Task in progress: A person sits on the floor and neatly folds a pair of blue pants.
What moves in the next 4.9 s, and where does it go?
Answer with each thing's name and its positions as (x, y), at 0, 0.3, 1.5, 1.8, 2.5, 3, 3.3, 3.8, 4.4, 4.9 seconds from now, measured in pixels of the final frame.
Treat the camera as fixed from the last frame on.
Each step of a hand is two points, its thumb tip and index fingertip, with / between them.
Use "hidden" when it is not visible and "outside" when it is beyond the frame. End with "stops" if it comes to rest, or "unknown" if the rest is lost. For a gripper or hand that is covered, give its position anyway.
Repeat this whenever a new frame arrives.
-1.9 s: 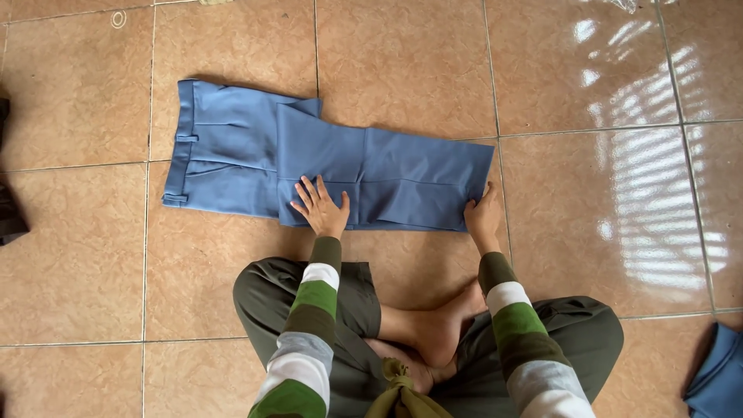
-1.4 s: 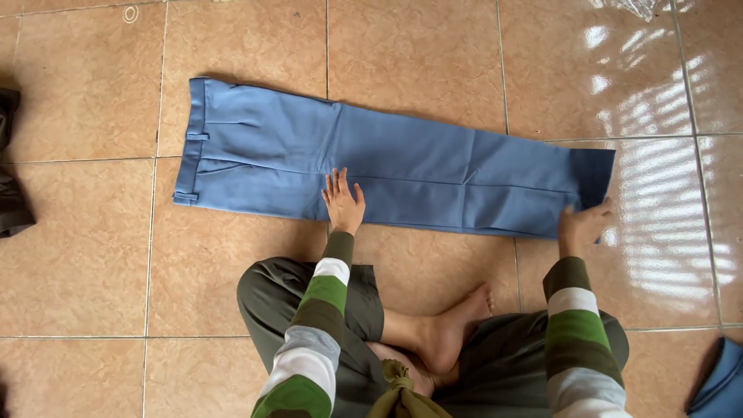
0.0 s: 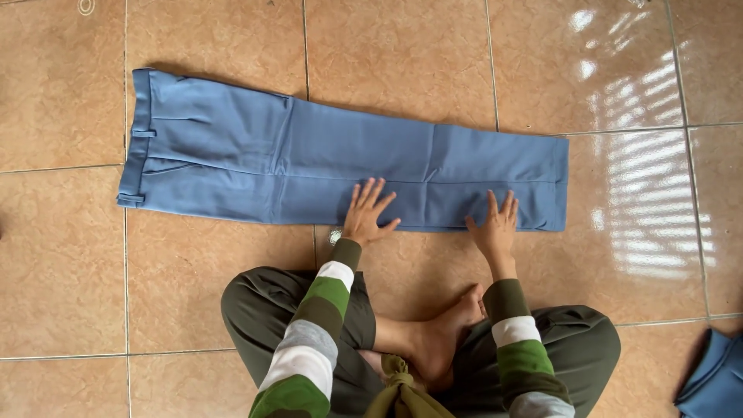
blue pants: (341, 164) (341, 167) (338, 166) (339, 166) (348, 165) (345, 169) (339, 171) (325, 168) (313, 168) (354, 174)
left hand: (398, 221)/(392, 195) (405, 231)/(401, 226) (388, 194)/(374, 164) (391, 194)/(370, 161) (385, 191)/(371, 160) (381, 190)/(367, 160) (380, 189)/(365, 160) (380, 189)/(364, 160) (385, 192)/(370, 164) (373, 190)/(362, 165)
right hand: (463, 219)/(484, 192) (448, 226)/(446, 219) (404, 189)/(410, 170) (435, 185)/(447, 163) (391, 181)/(392, 158) (515, 163)/(533, 148) (535, 190)/(559, 197) (492, 181)/(508, 174) (451, 185)/(469, 168) (493, 188)/(511, 171)

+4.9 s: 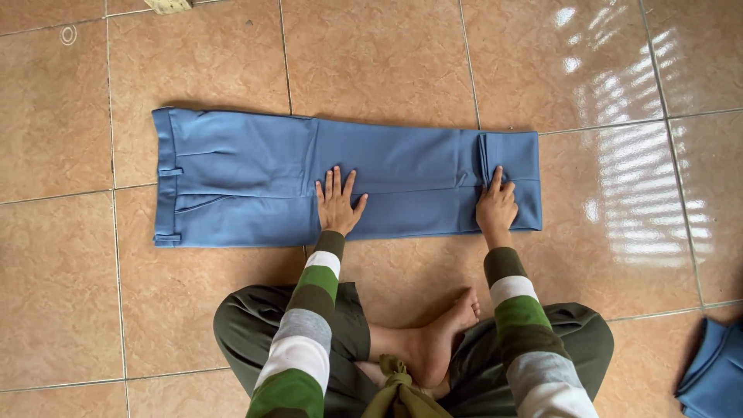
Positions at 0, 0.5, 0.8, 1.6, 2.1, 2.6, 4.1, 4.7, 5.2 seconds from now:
blue pants: (345, 180) (366, 184) (346, 180) (323, 182) (327, 183) (327, 183) (329, 183) (332, 190) (397, 191)
left hand: (365, 195)/(353, 170) (357, 203)/(343, 177) (357, 204)/(343, 177) (354, 210)/(345, 180) (356, 210)/(354, 185) (358, 208)/(353, 185) (359, 208)/(357, 185) (386, 215)/(388, 194) (356, 208)/(345, 187)
right hand: (484, 186)/(501, 168) (507, 184)/(518, 169) (430, 184)/(439, 168) (350, 194)/(354, 174) (439, 194)/(454, 171) (373, 205)/(377, 178) (467, 189)/(476, 187) (415, 206)/(423, 179) (480, 206)/(490, 178)

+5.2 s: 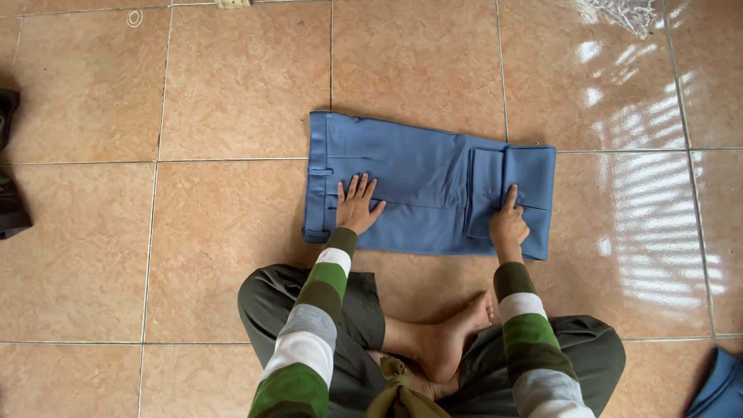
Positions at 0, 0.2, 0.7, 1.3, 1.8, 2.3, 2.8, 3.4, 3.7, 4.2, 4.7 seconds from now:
blue pants: (425, 189) (433, 191) (451, 194) (428, 189) (416, 191) (406, 189) (435, 173) stops
left hand: (384, 201)/(375, 180) (381, 205)/(370, 181) (388, 206)/(372, 180) (378, 193)/(376, 179) (360, 185)/(362, 190) (341, 182)/(337, 181) (415, 199)/(403, 174) (422, 213)/(411, 186) (423, 214)/(411, 184) (421, 211)/(409, 183) (418, 210)/(406, 182)
right hand: (504, 213)/(517, 187) (514, 214)/(526, 189) (538, 216)/(552, 193) (421, 193)/(429, 170) (351, 223)/(356, 182) (425, 213)/(432, 183) (423, 202)/(458, 199) (477, 202)/(490, 183) (430, 196)/(440, 169) (468, 168)/(483, 147) (433, 155)/(443, 134)

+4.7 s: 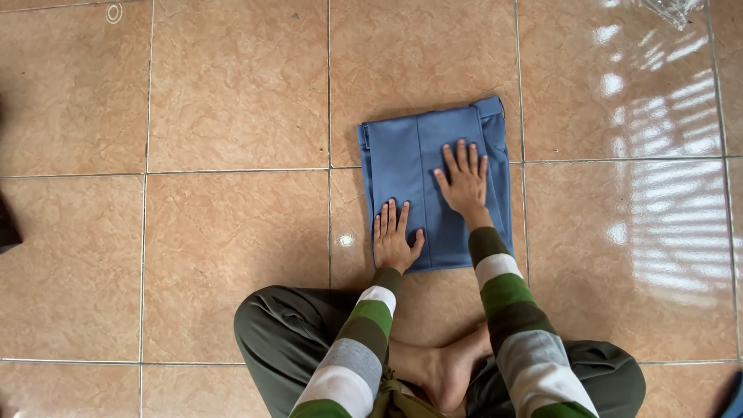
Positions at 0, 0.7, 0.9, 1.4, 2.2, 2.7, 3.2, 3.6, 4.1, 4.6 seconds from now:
blue pants: (435, 188) (442, 200) (452, 216) (539, 182) (453, 202) (461, 205) (455, 196) (454, 200) (453, 202) (451, 209)
left hand: (420, 231)/(407, 202) (421, 238)/(411, 206) (432, 246)/(419, 214) (515, 236)/(510, 218) (430, 236)/(425, 208) (406, 226)/(389, 203) (444, 203)/(437, 176) (410, 195)/(390, 172) (419, 197)/(390, 193) (414, 196)/(397, 195)
right hand: (435, 171)/(446, 146) (470, 218)/(497, 193) (491, 231)/(510, 215) (496, 216)/(532, 180) (439, 229)/(453, 206) (510, 233)/(535, 215) (452, 206)/(466, 183) (509, 214)/(528, 193) (484, 199)/(499, 193) (489, 197)/(508, 190)

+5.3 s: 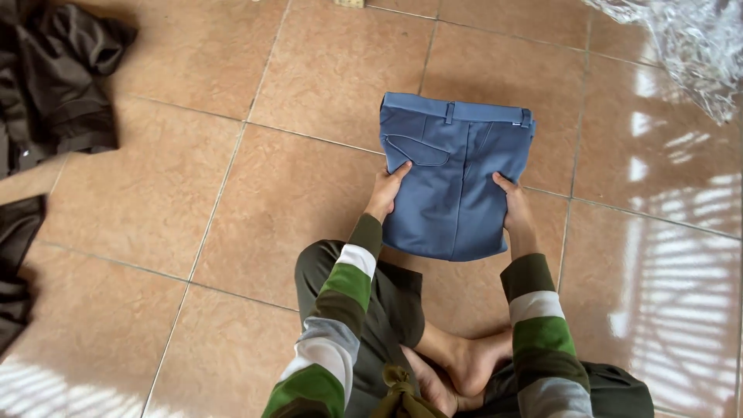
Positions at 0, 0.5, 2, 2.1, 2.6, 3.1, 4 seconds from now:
blue pants: (453, 176) (326, 172) (174, 334) (176, 334) (179, 334) (179, 333) (188, 320)
left hand: (411, 161)/(405, 162) (277, 178)/(274, 178) (192, 348)/(158, 353) (192, 348)/(157, 355) (200, 349)/(164, 353) (193, 349)/(153, 361) (216, 266)/(181, 268)
right hand: (491, 171)/(506, 171) (361, 154)/(382, 149) (205, 347)/(188, 327) (207, 346)/(191, 325) (201, 309)/(189, 283) (202, 323)/(185, 304) (233, 253)/(221, 223)

